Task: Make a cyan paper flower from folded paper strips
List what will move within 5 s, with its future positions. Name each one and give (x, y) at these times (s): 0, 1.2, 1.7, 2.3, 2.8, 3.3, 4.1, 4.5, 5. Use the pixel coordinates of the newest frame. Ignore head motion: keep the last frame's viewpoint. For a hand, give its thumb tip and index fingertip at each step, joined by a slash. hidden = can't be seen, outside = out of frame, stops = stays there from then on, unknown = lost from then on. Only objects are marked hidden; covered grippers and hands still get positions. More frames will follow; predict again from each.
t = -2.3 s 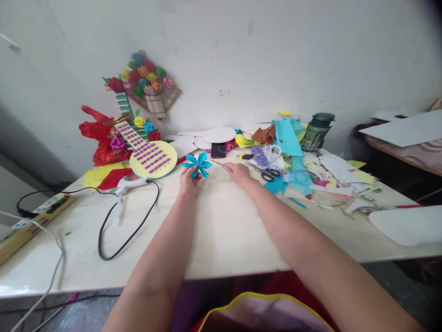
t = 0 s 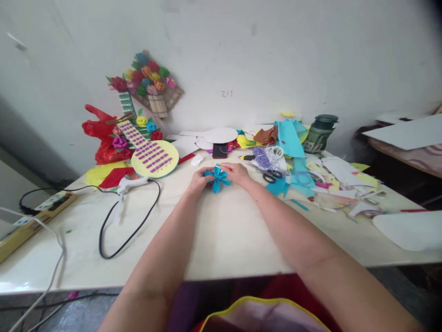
left hand: (216, 177)/(216, 170) (211, 174)/(213, 176) (205, 173)/(210, 173) (203, 169)/(209, 174) (207, 173)/(213, 175) (209, 173)/(217, 171) (218, 179)/(219, 178) stops

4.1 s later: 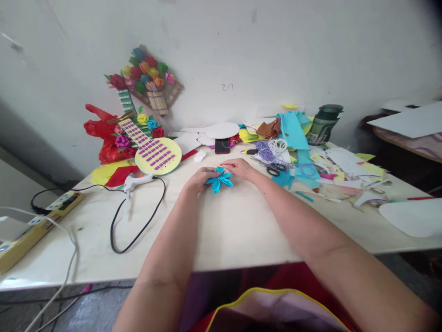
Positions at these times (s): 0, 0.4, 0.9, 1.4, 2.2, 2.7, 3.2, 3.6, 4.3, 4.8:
left hand: (223, 174)/(223, 173) (222, 172)/(222, 172) (222, 171)/(222, 173) (222, 171)/(222, 173) (218, 168)/(221, 172) (220, 169)/(219, 174) (220, 169)/(217, 174) (218, 166)/(218, 172) stops

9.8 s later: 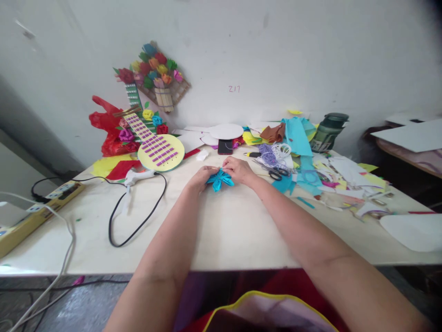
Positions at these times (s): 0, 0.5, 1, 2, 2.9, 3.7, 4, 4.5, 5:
left hand: (221, 170)/(219, 173) (220, 167)/(219, 172) (221, 168)/(219, 173) (220, 162)/(218, 171) (223, 168)/(220, 173) (224, 169)/(218, 175) (224, 169)/(217, 175) (214, 162)/(217, 168) (221, 173)/(220, 171)

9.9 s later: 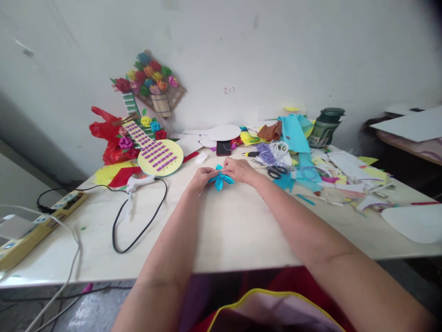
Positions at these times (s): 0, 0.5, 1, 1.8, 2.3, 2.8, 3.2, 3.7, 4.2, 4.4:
cyan paper flower: (220, 177) (219, 176) (219, 175) (218, 175) (172, 156) (103, 184) (104, 191) (98, 192) (124, 185) (129, 183)
thin wooden stick: (242, 168) (240, 165) (241, 164) (240, 165) (181, 140) (107, 156) (103, 163) (90, 170) (118, 162) (123, 164)
white hot glue gun: (137, 183) (137, 183) (137, 183) (137, 183) (137, 183) (134, 183) (132, 185) (136, 191) (150, 193) (157, 193)
red paper sheet: (125, 176) (125, 176) (125, 176) (125, 176) (125, 176) (125, 176) (125, 176) (123, 186) (136, 193) (142, 190)
left hand: (221, 171)/(218, 176) (220, 171)/(216, 175) (219, 171)/(218, 172) (218, 171)/(216, 173) (167, 152)/(168, 156) (96, 187)/(99, 189) (95, 195)/(97, 197) (89, 197)/(97, 197) (121, 189)/(126, 184) (124, 184)/(127, 181)
right hand: (223, 173)/(222, 173) (221, 172)/(222, 174) (224, 170)/(222, 171) (222, 170)/(219, 169) (193, 183)/(192, 181) (154, 188)/(147, 184) (141, 183)/(141, 183) (147, 189)/(147, 183) (166, 191)/(159, 185) (172, 191)/(165, 185)

